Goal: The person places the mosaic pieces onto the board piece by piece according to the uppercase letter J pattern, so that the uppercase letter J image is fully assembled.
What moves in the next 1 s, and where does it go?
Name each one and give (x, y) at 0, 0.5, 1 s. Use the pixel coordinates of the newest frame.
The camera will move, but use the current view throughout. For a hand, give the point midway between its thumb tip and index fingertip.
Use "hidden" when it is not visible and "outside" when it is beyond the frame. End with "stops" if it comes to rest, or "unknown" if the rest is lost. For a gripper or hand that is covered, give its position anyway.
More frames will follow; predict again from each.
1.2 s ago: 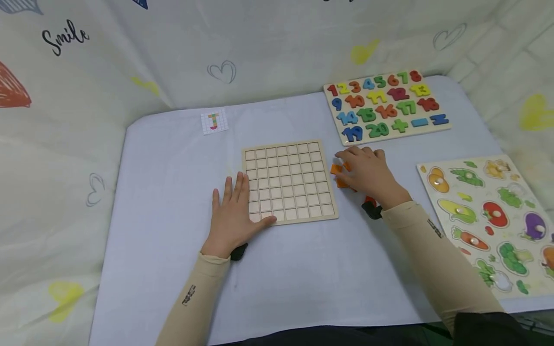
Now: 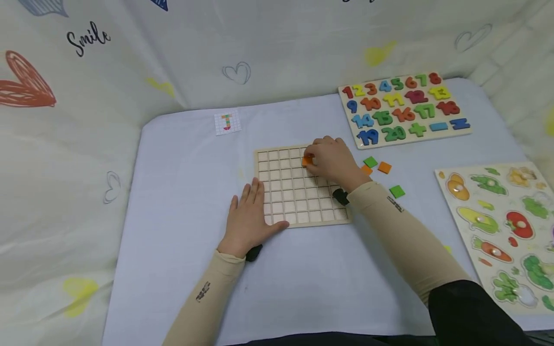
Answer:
orange square tile: (307, 161) (286, 162) (285, 163)
right hand: (314, 162) (292, 163) (293, 163)

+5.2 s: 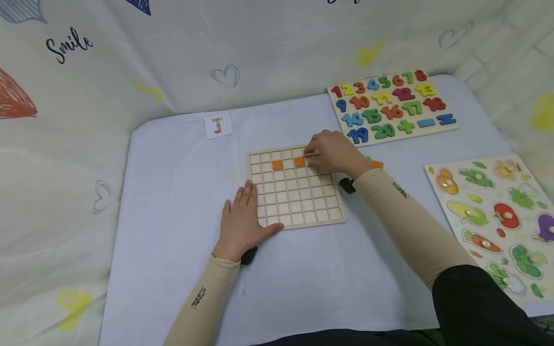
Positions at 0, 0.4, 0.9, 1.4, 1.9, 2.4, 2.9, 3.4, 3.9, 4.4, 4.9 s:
green square tile: (368, 159) (368, 158) (368, 157) (366, 163) (353, 161) (309, 160) (288, 163) stops
orange square tile: (378, 165) (378, 165) (378, 165) (378, 165) (378, 165) (378, 165) (378, 165) (378, 165) (382, 164) (385, 162) (363, 160)
right hand: (314, 159) (346, 160) (370, 161) (374, 166) (359, 163) (315, 162) (294, 165) (301, 163) (358, 162) (388, 167) (368, 162)

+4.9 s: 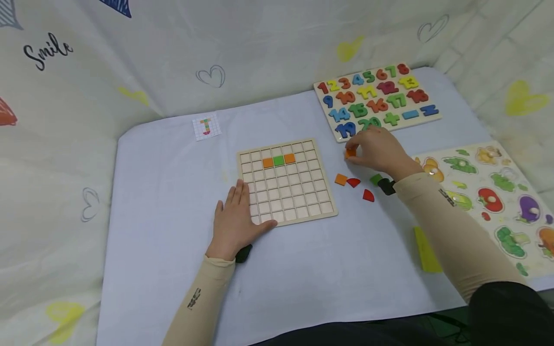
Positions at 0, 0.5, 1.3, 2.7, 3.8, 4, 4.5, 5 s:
orange square tile: (351, 153) (318, 157) (281, 168) stops
green square tile: (377, 180) (377, 180) (377, 180) (379, 180) (319, 179) (302, 179) (284, 181) (283, 180)
right hand: (356, 155) (322, 160) (285, 174) (387, 185) (328, 181) (311, 182) (291, 183) (294, 181)

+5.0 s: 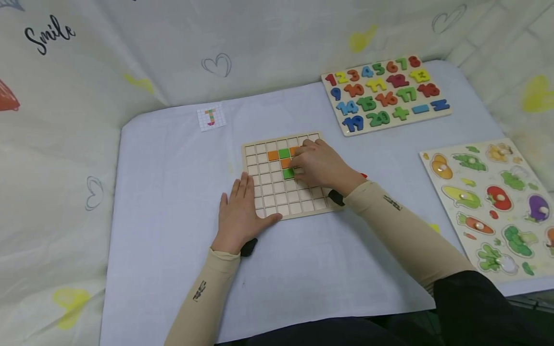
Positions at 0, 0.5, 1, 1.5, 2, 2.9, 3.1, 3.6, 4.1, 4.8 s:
orange square tile: hidden hidden (352, 178) (347, 177) (315, 177) (290, 184) stops
red quarter-circle tile: (364, 175) (364, 175) (364, 175) (364, 175) (364, 175) (364, 175) (363, 177) (363, 180) (363, 184) (354, 185)
right hand: (300, 174) (336, 172) (361, 180) (354, 179) (322, 180) (300, 186) (315, 181) (365, 182) (370, 185) (361, 189)

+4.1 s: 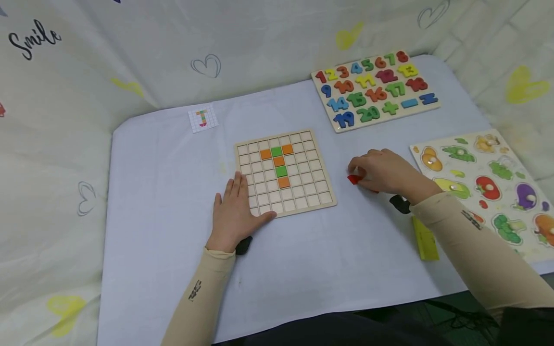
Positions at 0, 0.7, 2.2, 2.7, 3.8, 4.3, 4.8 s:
red quarter-circle tile: (354, 179) (346, 180) (336, 178) (323, 180) (286, 193) stops
right hand: (362, 180) (353, 184) (344, 182) (330, 181) (293, 193) (347, 187) (383, 185)

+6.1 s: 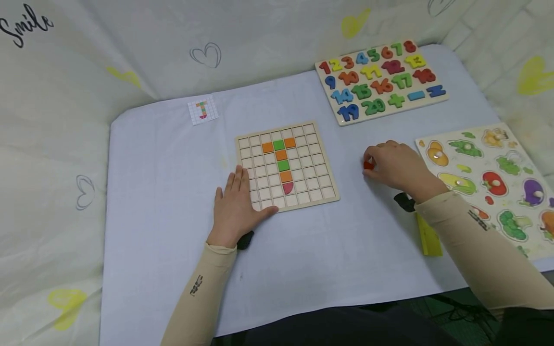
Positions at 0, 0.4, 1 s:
red quarter-circle tile: (369, 165) (361, 168) (309, 177)
right hand: (374, 169) (369, 170) (317, 180)

